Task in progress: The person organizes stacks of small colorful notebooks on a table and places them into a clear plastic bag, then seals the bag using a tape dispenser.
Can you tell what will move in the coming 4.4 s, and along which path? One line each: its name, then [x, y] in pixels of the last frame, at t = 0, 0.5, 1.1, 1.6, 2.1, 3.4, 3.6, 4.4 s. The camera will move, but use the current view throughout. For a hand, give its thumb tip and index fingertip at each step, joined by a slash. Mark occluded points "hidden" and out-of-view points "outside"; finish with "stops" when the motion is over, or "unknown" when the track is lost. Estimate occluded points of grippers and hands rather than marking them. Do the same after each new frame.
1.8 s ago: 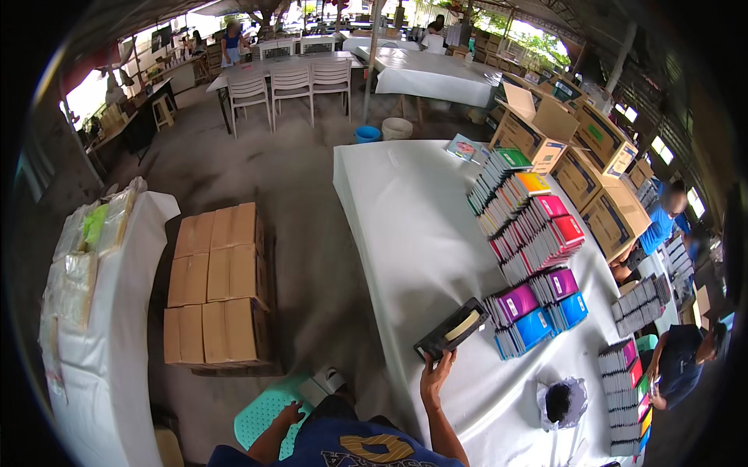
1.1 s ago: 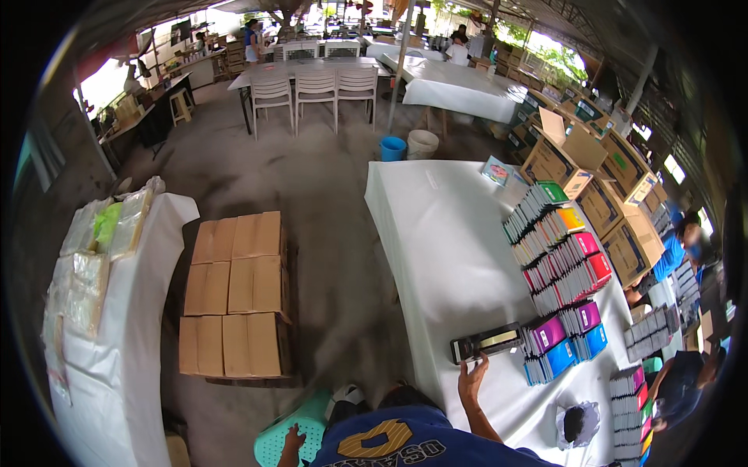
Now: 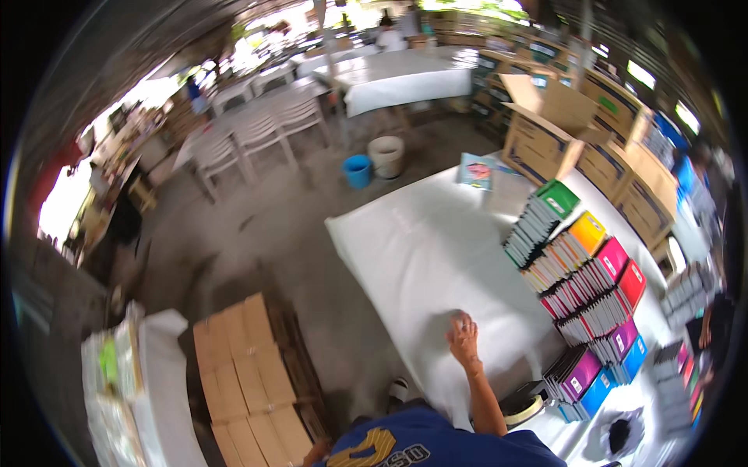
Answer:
clear plastic bags: [510, 191] [510, 191] [510, 191] [510, 191] [517, 181] [396, 205] [388, 218] [387, 237]
left hand: [337, 444]/[334, 437] [349, 321]/[349, 301] [408, 248]/[413, 229] [411, 250]/[415, 232] [415, 249]/[420, 230] [366, 250]/[374, 251] [370, 258]/[384, 265] [384, 262]/[388, 263]
right hand: [446, 335]/[452, 317] [441, 331]/[448, 317] [476, 231]/[490, 219] [504, 227]/[515, 216] [527, 208]/[532, 202] [420, 254]/[409, 245] [418, 270]/[407, 256] [380, 272]/[394, 252]

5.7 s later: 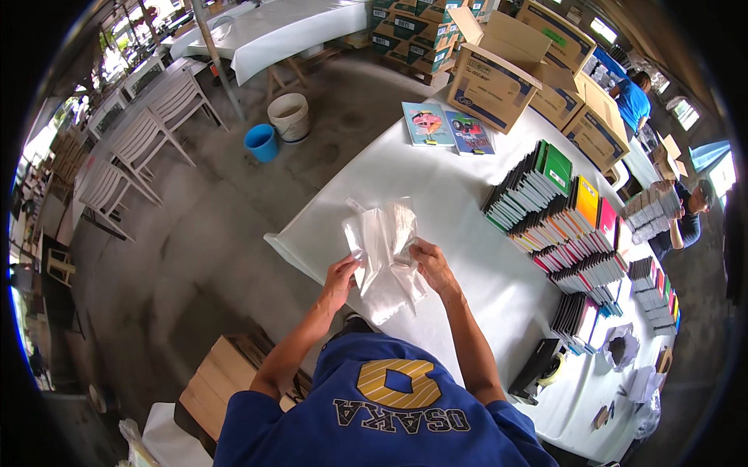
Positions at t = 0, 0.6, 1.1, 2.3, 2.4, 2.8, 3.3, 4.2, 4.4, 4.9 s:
clear plastic bags: [385, 257] [428, 281] [449, 296] [452, 288] [449, 285] [443, 289] [440, 288] [440, 286] [436, 288] [444, 295]
left hand: [358, 263]/[361, 256] [375, 255]/[383, 238] [448, 310]/[457, 289] [454, 265]/[446, 249] [463, 265]/[445, 248] [415, 259]/[415, 239] [463, 317]/[470, 286] [418, 247]/[422, 247] [397, 242]/[390, 228] [443, 309]/[454, 288]
right hand: [412, 254]/[402, 248] [488, 286]/[486, 287] [497, 312]/[496, 312] [482, 276]/[472, 277] [474, 273]/[467, 276] [496, 292]/[489, 294] [492, 303]/[490, 309] [490, 300]/[486, 302] [491, 304]/[487, 307] [495, 310]/[492, 314]

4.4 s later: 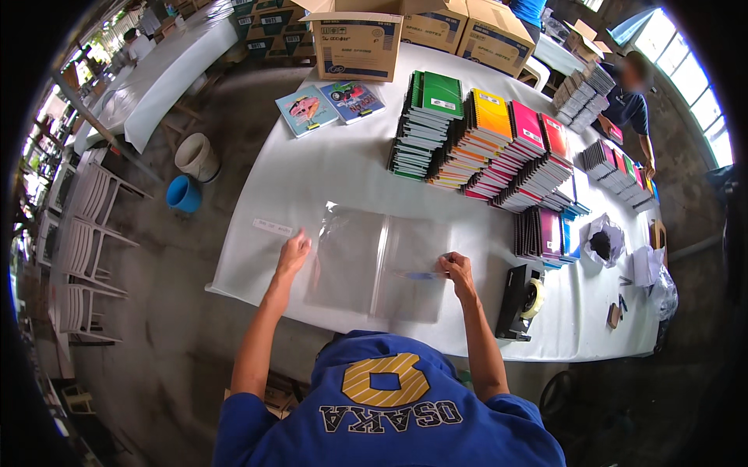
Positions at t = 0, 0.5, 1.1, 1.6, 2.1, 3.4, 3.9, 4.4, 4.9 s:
clear plastic bags: [379, 264] [388, 268] [382, 262] [372, 264] [382, 267] [394, 267] stops
left hand: [317, 239]/[309, 227] [392, 282]/[394, 258] [393, 263]/[385, 240] [411, 246]/[412, 255] [408, 250]/[415, 258] [346, 299]/[333, 265] [349, 291]/[348, 270] [387, 302]/[392, 277] [364, 293]/[364, 266]
right hand: [441, 257]/[439, 261] [448, 262]/[447, 266] [426, 241]/[422, 245] [421, 247]/[413, 248] [408, 256]/[425, 242] [438, 263]/[449, 248] [356, 272]/[356, 272] [420, 271]/[427, 259] [430, 263]/[428, 261]

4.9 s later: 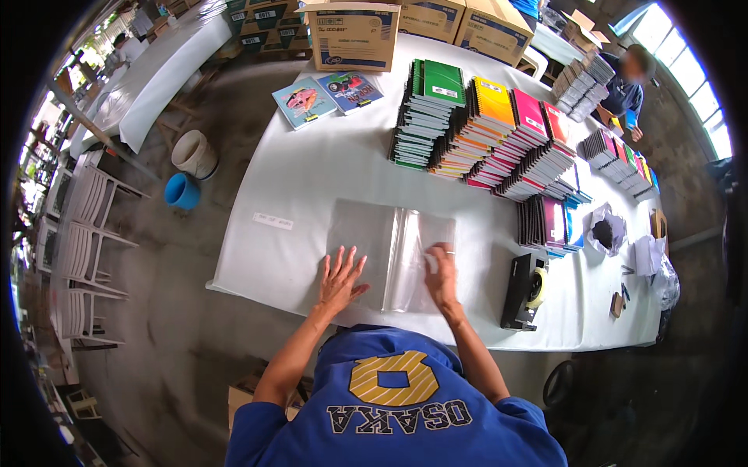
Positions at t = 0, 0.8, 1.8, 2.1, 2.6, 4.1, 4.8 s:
left hand: [366, 285]/[365, 257] [352, 262]/[347, 239] [327, 239]/[315, 218] [396, 274]/[400, 252] [380, 273]/[386, 253] [400, 273]/[405, 250] [389, 270]/[396, 250]
right hand: [433, 253]/[431, 250] [403, 269]/[401, 271] [416, 285]/[413, 270] [424, 289]/[420, 268] [427, 290]/[424, 270] stops

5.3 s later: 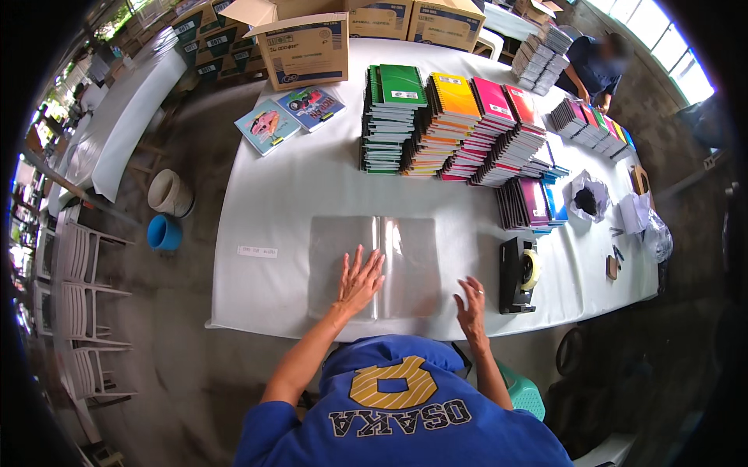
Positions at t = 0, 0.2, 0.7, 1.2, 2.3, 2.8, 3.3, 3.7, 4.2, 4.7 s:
black tape dispenser: [518, 274] [518, 274] [523, 276] [553, 282] [560, 276] stops
clear plastic bags: [375, 266] [374, 266] [382, 268] [382, 266] [386, 276] stops
stack of purple and blue notebooks: [532, 203] [532, 203] [532, 203] [532, 203] [532, 203] [532, 203] [528, 206] [526, 217] [479, 214] [464, 204]
left hand: [382, 278]/[384, 255] [381, 280]/[379, 256] [384, 279]/[381, 253] [376, 281]/[373, 254] [367, 251]/[363, 229] [392, 241]/[382, 212] [525, 213]/[504, 200] [518, 214]/[496, 206] [464, 212]/[452, 213] [397, 239]/[383, 213]
right hand: [456, 297]/[460, 282] [484, 321]/[493, 311] [505, 296]/[526, 301] [538, 299]/[556, 308] [418, 261]/[417, 234] [546, 218]/[552, 212] [558, 195]/[541, 211] [552, 209]/[533, 220] [516, 204]/[492, 217] [494, 238]/[489, 242]

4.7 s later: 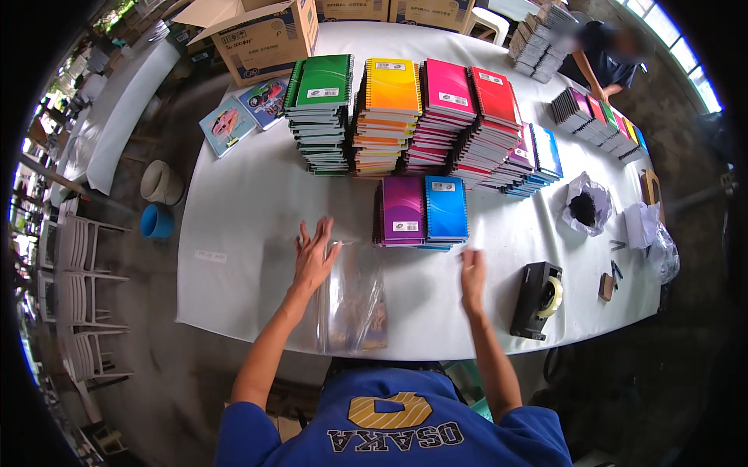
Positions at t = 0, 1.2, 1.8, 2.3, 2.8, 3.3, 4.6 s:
clear plastic bags: [325, 294] [323, 293] [334, 299] [337, 300] [340, 302] [328, 297] [328, 295]
left hand: [343, 246]/[330, 218] [356, 271]/[360, 248] [373, 298]/[384, 272] unknown
right hand: [459, 250]/[456, 252] [393, 284]/[403, 266] [455, 337]/[472, 328] [447, 369]/[463, 362] [445, 372]/[460, 366] [419, 321]/[425, 309] [396, 328]/[400, 312]

